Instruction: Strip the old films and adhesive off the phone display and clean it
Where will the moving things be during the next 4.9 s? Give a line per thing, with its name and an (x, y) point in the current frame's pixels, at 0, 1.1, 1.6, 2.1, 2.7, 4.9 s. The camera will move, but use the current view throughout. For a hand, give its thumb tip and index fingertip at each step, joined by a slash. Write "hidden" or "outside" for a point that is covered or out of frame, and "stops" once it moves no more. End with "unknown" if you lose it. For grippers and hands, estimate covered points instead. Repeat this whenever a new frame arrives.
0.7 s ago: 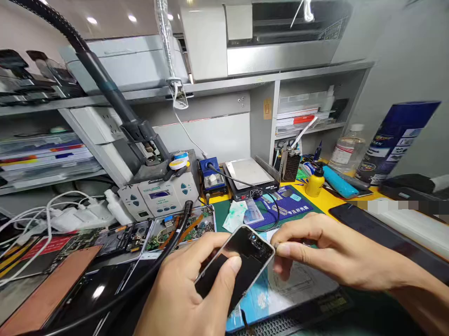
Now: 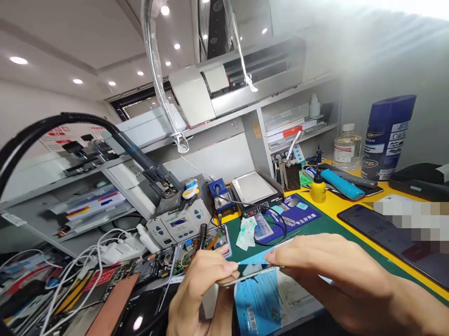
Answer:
phone display panel: (249, 273) hidden hidden hidden (255, 313) outside
thin metal razor blade: hidden (278, 257) (278, 261) (277, 264) (289, 273) (302, 299)
right hand: (298, 271)/(279, 276) (277, 264)/(285, 286) (270, 257)/(287, 282) (269, 260)/(286, 286) (277, 267)/(286, 294) (275, 284)/(274, 291)

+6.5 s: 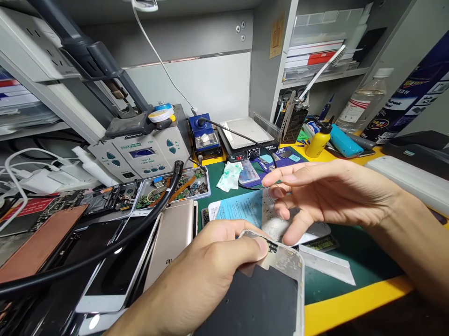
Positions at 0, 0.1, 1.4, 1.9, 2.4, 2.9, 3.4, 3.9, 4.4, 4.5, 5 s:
phone display panel: (265, 300) (265, 301) hidden hidden (245, 268) (240, 261) (238, 262) (234, 264) (227, 262) (225, 261) (218, 267)
thin metal razor blade: (324, 262) (324, 262) (321, 262) (316, 261) (284, 210) (275, 198) (279, 208) (272, 215) (265, 210) (263, 208) (267, 215)
right hand: (286, 182)/(269, 182) (285, 182)/(268, 182) (282, 179)/(269, 181) (281, 182)/(268, 184) (284, 206)/(275, 209) (280, 208)/(279, 217) (281, 217)/(291, 233) (273, 232)/(294, 245) (268, 224)/(285, 237) (267, 219)/(280, 232) (267, 227)/(286, 239)

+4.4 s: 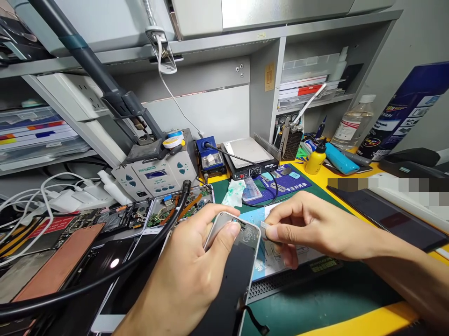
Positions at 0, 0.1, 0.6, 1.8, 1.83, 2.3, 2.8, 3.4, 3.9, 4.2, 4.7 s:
phone display panel: (233, 278) (231, 277) (225, 283) (226, 265) (227, 265) (275, 252) (284, 249) (273, 247) stops
thin metal razor blade: (265, 230) (263, 228) (267, 234) (262, 219) (265, 219) (329, 254) (327, 281) (325, 283) (325, 283) (320, 280) (319, 281)
left hand: (246, 219)/(241, 217) (242, 215)/(238, 212) (245, 223)/(243, 224) (244, 209)/(239, 206) (246, 209)/(240, 205) (309, 225)/(294, 217) (289, 277)/(300, 250) (285, 271)/(300, 254) stops
right hand: (267, 243)/(284, 255) (266, 239)/(280, 250) (266, 245)/(286, 258) (263, 227)/(275, 237) (264, 227)/(276, 237) (321, 257)/(327, 254) (316, 264)/(330, 301) (313, 268)/(322, 294) (309, 268)/(329, 302) (307, 263)/(317, 298) (308, 267)/(325, 304)

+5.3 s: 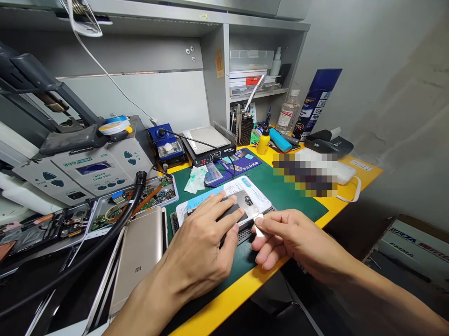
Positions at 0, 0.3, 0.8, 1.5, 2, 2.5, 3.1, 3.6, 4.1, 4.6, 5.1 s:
phone display panel: (229, 211) (229, 211) (228, 211) (230, 212) (227, 213) (226, 214) (210, 217) (202, 217) (201, 221) (203, 223) (177, 225)
thin metal razor blade: (258, 227) (258, 227) (257, 228) (258, 229) (257, 229) (257, 229) (250, 210) (247, 202) (254, 209) (270, 213) (245, 181)
left hand: (234, 226)/(248, 212) (232, 226)/(247, 212) (232, 227)/(247, 212) (232, 226)/(246, 212) (232, 226)/(246, 212) (232, 225)/(245, 213) (221, 220)/(232, 203) (216, 223)/(226, 207) (218, 224)/(228, 208) (216, 230)/(226, 216) (186, 235)/(203, 213)
right hand: (251, 218)/(257, 242) (251, 218)/(253, 243) (249, 219)/(252, 241) (250, 220)/(255, 245) (249, 220)/(258, 247) (248, 221)/(258, 246) (241, 199)/(241, 222) (240, 186)/(247, 228) (241, 200)/(256, 239) (254, 203)/(273, 232) (234, 210)/(231, 199)

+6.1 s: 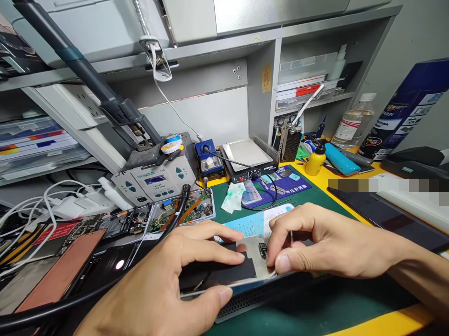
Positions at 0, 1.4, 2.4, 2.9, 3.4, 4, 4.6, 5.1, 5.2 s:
phone display panel: (221, 271) (232, 237) (233, 229) (239, 224) (233, 222) (233, 226) stops
thin metal razor blade: (291, 239) (286, 211) (287, 222) (286, 217) hidden hidden hidden hidden hidden
left hand: (221, 290)/(244, 261) (235, 246)/(245, 200) (240, 231)/(223, 195) (239, 233)/(242, 202) (240, 229)/(246, 237) (239, 232)/(246, 240) (236, 232)/(238, 244) (230, 230)/(233, 242) (228, 229)/(231, 240)
right hand: (278, 276)/(274, 275) (261, 222)/(265, 235) (256, 237)/(254, 238) (255, 232)/(264, 239) (262, 231)/(253, 235) (264, 236)/(259, 234) (261, 237)/(258, 240) (259, 238)/(259, 244) (259, 237)/(259, 245)

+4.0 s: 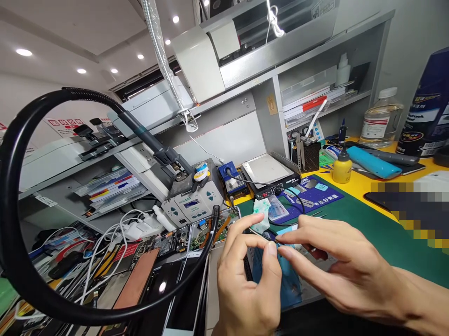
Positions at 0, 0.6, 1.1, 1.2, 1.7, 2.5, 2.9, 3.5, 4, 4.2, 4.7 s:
phone display panel: (261, 241) (264, 241) (264, 240) (264, 239) (264, 240) (272, 229) (269, 228) (264, 235) stops
left hand: (266, 246)/(274, 253) (265, 246)/(268, 257) (259, 245)/(263, 255) (258, 244)/(261, 253) (255, 243)/(260, 250) (274, 250)/(284, 249) (278, 253)/(291, 249) (276, 251)/(282, 240) (278, 250)/(287, 257) (277, 251)/(287, 264) (277, 253)/(287, 267)
right hand: (290, 249)/(284, 247) (288, 251)/(286, 254) (287, 251)/(287, 257) (287, 251)/(288, 258) (287, 254)/(283, 255) (289, 247)/(277, 240) (289, 247)/(286, 249) (291, 243)/(284, 249) (288, 248)/(287, 254) (287, 248)/(291, 258) (289, 250)/(288, 257)

